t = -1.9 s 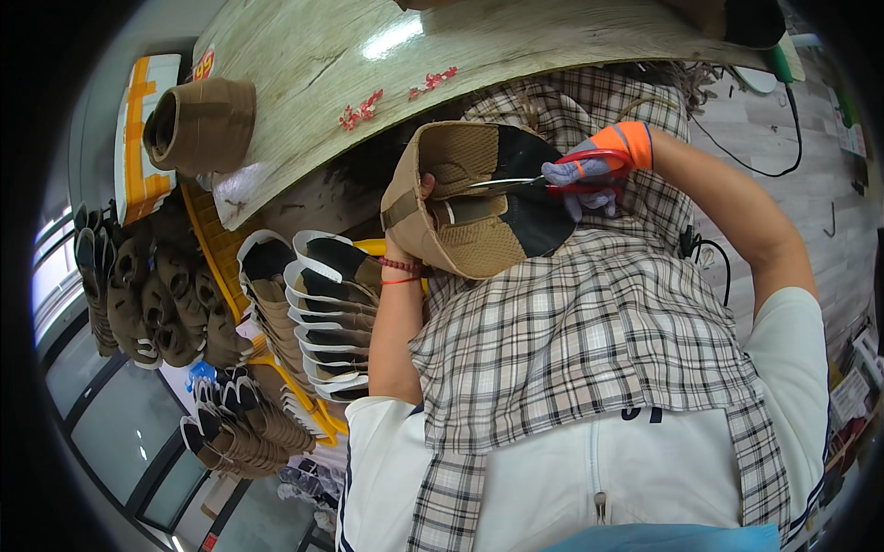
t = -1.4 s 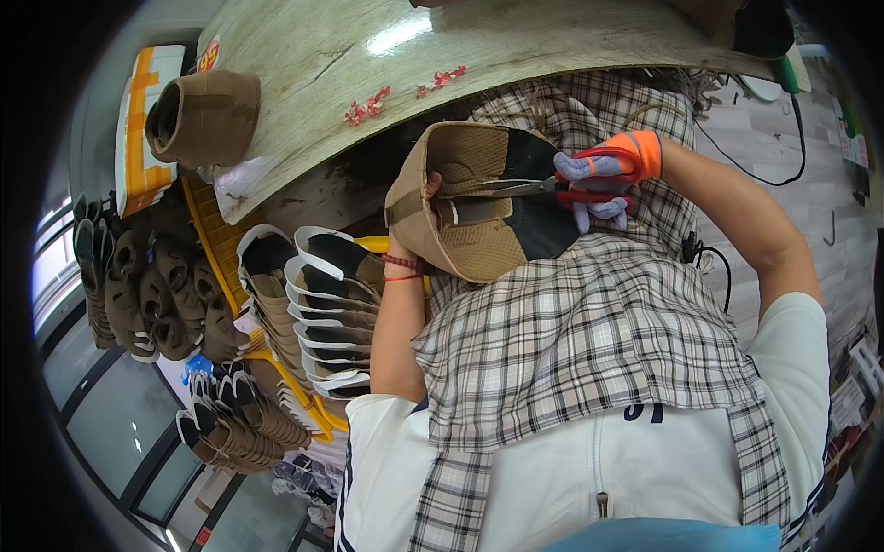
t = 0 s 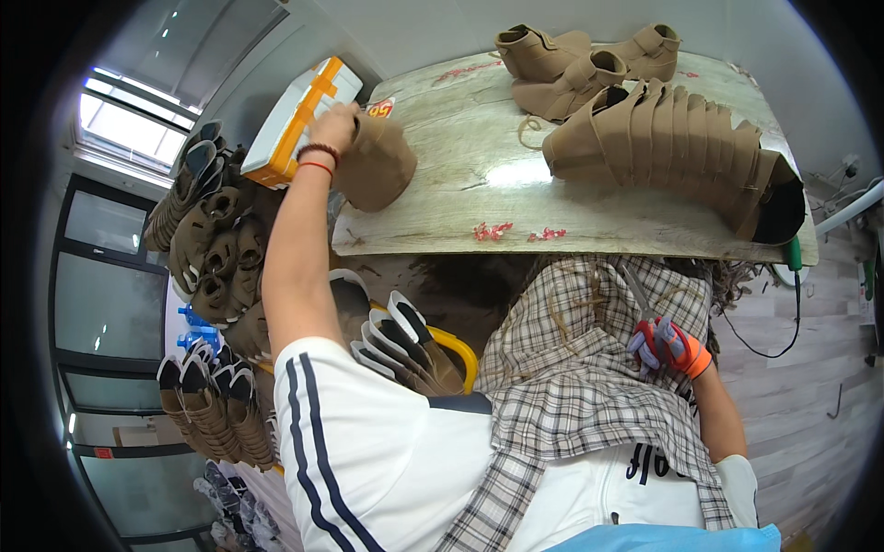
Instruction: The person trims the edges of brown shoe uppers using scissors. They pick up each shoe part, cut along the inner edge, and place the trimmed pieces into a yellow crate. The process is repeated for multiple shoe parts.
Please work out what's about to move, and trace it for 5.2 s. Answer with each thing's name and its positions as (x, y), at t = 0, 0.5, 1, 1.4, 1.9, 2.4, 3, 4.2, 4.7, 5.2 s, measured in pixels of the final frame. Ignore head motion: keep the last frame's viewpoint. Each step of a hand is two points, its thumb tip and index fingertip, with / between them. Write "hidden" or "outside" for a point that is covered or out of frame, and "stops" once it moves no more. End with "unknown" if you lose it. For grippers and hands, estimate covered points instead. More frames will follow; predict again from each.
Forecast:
red-handled scissors: (649, 317) (651, 310) (645, 316) (645, 308) (597, 327) (602, 331) (602, 330) (594, 355) (586, 361) (585, 360)
brown shoe upper: (539, 54) (539, 54) (412, 48) (546, 317) (544, 329) (544, 333) (543, 335) (540, 327) (537, 337) (537, 335)
left hand: (347, 103)/(349, 103) (479, 58)/(479, 28) (374, 44)/(381, 37) (461, 291)/(484, 289) (484, 316)/(509, 313) (498, 311)/(524, 308) (487, 317)/(509, 310) (496, 337)/(506, 335) (498, 351)/(503, 344) (499, 354)/(502, 345)
right hand: (675, 328)/(638, 351) (673, 326)/(636, 352) (658, 332)/(633, 349) (646, 327)/(657, 301) (609, 339)/(613, 319) (614, 340)/(618, 322) (616, 342)/(622, 326) (606, 368)/(613, 346) (604, 367)/(608, 350) (605, 367)/(606, 350)

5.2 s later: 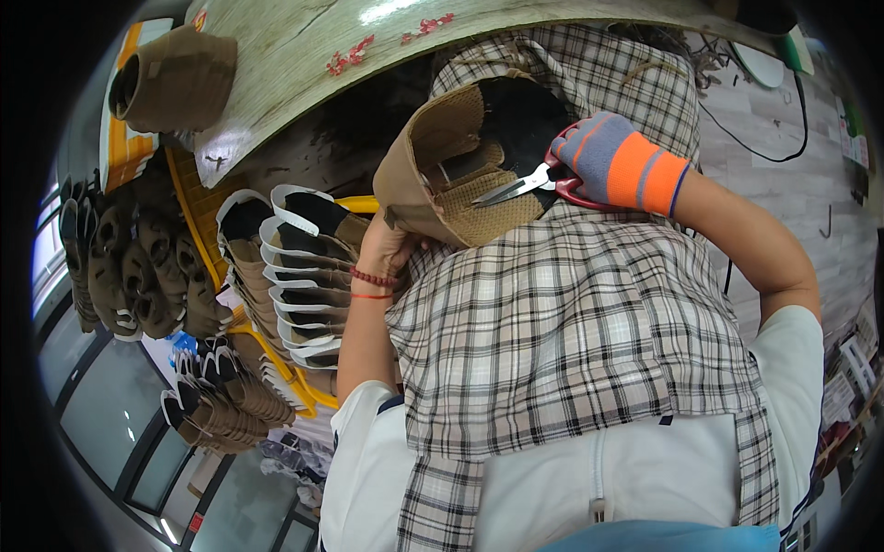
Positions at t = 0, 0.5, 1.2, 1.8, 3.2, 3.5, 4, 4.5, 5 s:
red-handled scissors: (540, 177) (536, 165) (496, 169) (503, 159) (522, 157) (510, 167) (499, 175) (527, 154) (497, 135)
left hand: (427, 205)/(428, 191) (432, 211)/(428, 198) (425, 215)/(425, 203) (428, 217)/(430, 201) (437, 217)/(439, 195) (436, 216)/(439, 195) (432, 215)/(432, 196) (400, 185)/(409, 168) (378, 169)/(385, 156)
right hand: (570, 179)/(565, 157) (566, 171)/(562, 150) (527, 159)/(524, 144) (532, 175)/(528, 139) (548, 174)/(555, 140) (540, 189)/(549, 148) (527, 190)/(539, 158) (535, 171)/(581, 169) (477, 146)/(549, 175)

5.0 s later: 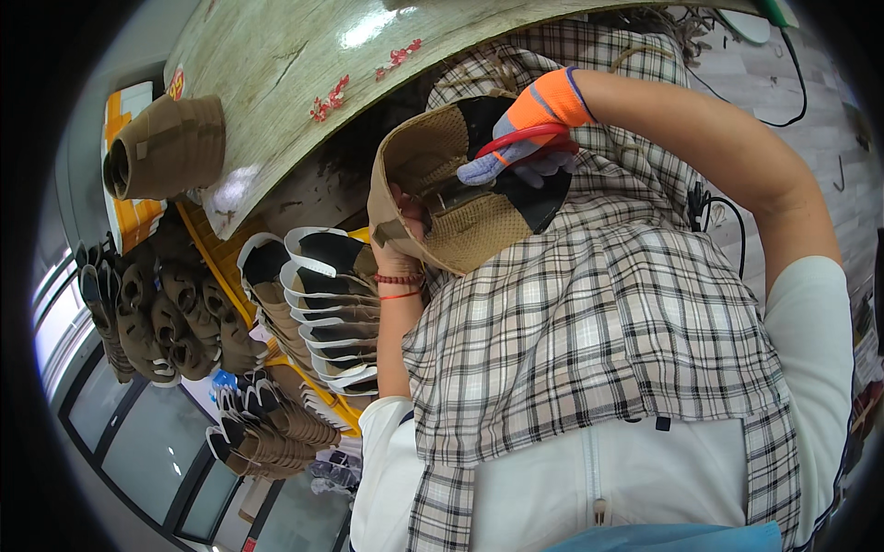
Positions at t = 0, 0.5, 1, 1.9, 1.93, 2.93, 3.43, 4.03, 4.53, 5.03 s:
red-handled scissors: (486, 155) (479, 169) (541, 157) (591, 128) (591, 125) (587, 119) (579, 117) (559, 128) (527, 135) (519, 137)
brown shoe upper: (460, 186) (460, 185) (470, 177) (427, 164) (385, 178) (144, 175) stops
brown shoe upper: hidden hidden hidden outside outside outside (205, 51) (464, 164) (470, 163) (471, 166)
left hand: (382, 198)/(387, 184) (376, 197)/(387, 181) (418, 171)/(412, 154) (336, 212)/(318, 166) (321, 212)/(307, 170) unknown
right hand: (467, 171)/(546, 184) (480, 195)/(538, 180) (541, 135)/(584, 197) (613, 157)/(599, 147) (611, 153)/(599, 149) (603, 147)/(587, 155) (591, 149)/(578, 148) (586, 140)/(580, 107) (552, 140)/(545, 116) (546, 142)/(541, 114)

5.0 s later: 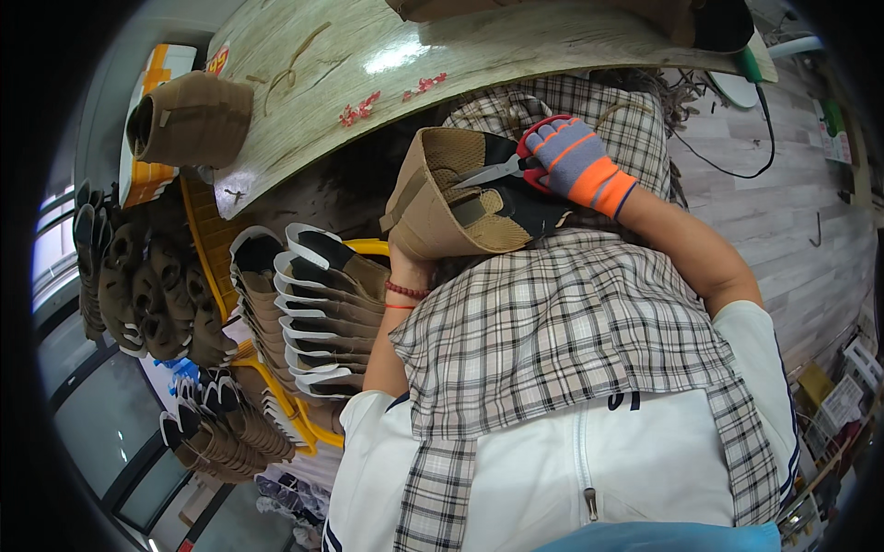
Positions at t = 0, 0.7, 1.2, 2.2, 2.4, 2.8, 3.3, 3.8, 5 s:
red-handled scissors: (514, 166) (543, 170) (552, 148) (526, 204) (524, 207) (502, 200) (487, 197) (485, 208) (475, 170)
brown shoe upper: (467, 193) (467, 196) (458, 193) (458, 204) (457, 206) (451, 203) (449, 207) (449, 208) (453, 213)
left hand: (403, 206)/(422, 192) (400, 208)/(419, 194) (383, 208)/(400, 193) (420, 246)/(421, 235) (419, 247)/(422, 238) (423, 245)/(427, 236) (423, 247)/(427, 236) (426, 248)/(429, 234) (377, 200)/(385, 186)
right hand: (535, 172)/(534, 149) (563, 174)/(559, 149) (563, 170)/(570, 140) (545, 204)/(540, 184) (547, 210)/(541, 190) (527, 206)/(522, 186) (521, 203)/(522, 180) (501, 233)/(518, 193) (454, 182)/(521, 203)

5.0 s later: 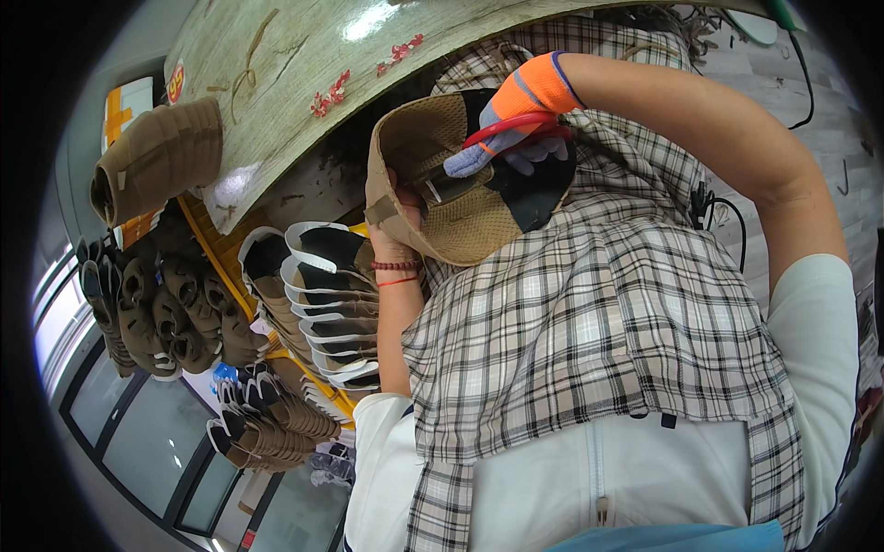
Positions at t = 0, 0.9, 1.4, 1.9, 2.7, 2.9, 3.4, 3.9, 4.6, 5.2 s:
red-handled scissors: (477, 141) (515, 146) (543, 186) (556, 176) (601, 116) (594, 126) (588, 134) (583, 141) (606, 73) (539, 106)
brown shoe upper: (463, 179) (462, 169) (465, 167) (469, 158) (67, 254) (155, 153) (146, 164) stops
brown shoe upper: hidden hidden hidden hidden hidden hidden hidden hidden (467, 148) (468, 127)
left hand: (376, 181)/(381, 163) (394, 196)/(405, 181) (423, 217)/(419, 200) (424, 204)/(422, 183) (55, 264)/(57, 250) (109, 163)/(110, 159) unknown
right hand: (452, 160)/(537, 171) (524, 181)/(561, 150) (578, 198)/(587, 169) (570, 203)/(597, 175) (588, 138)/(606, 107) (587, 152)/(600, 122) (585, 147)/(584, 131) (593, 157)/(586, 139) (608, 102)/(612, 70) (564, 114)/(555, 89)

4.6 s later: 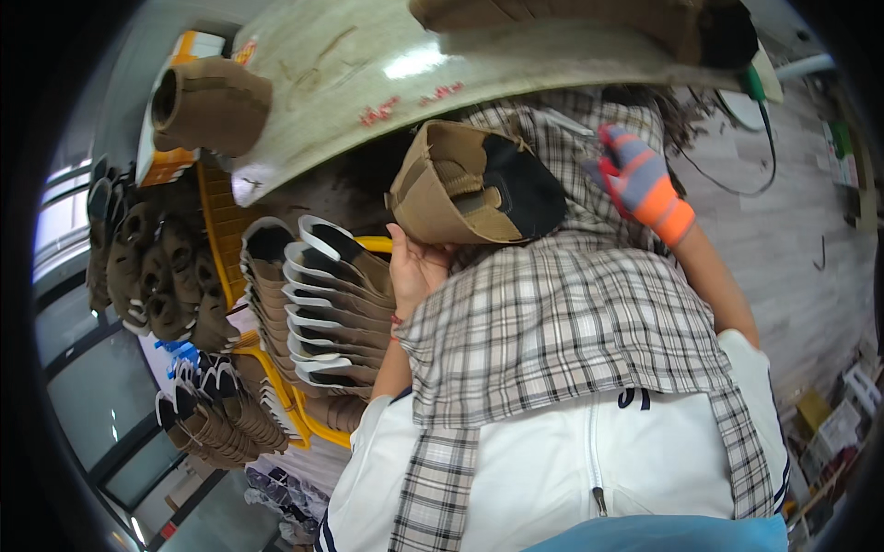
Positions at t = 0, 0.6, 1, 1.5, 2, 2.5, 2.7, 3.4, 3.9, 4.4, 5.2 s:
red-handled scissors: (594, 139) (537, 161) (549, 161) (541, 159) (544, 164) (549, 185) (538, 218) (529, 218) (504, 210) (517, 190) (494, 217)
brown shoe upper: (472, 184) (476, 173) (479, 177) (479, 178) (477, 183) (468, 186) (464, 201) stops
left hand: (384, 227)/(424, 206) (413, 188)/(422, 174) (429, 185)/(430, 171) (425, 192)/(432, 178) (433, 188)/(430, 173) (412, 203)/(423, 193) (428, 237)/(435, 226) (431, 243)/(436, 234) (434, 242)/(438, 235) (436, 246)/(439, 237) (439, 248)/(439, 236)
right hand: (591, 163)/(599, 137) (556, 171)/(552, 148) (565, 170)/(565, 152) (553, 168)/(556, 146) (562, 169)/(560, 146) (557, 216)/(565, 186) (551, 255)/(564, 211) (544, 237)/(548, 201) (529, 213)/(521, 194) (534, 207)/(541, 179) (518, 226)/(533, 211)

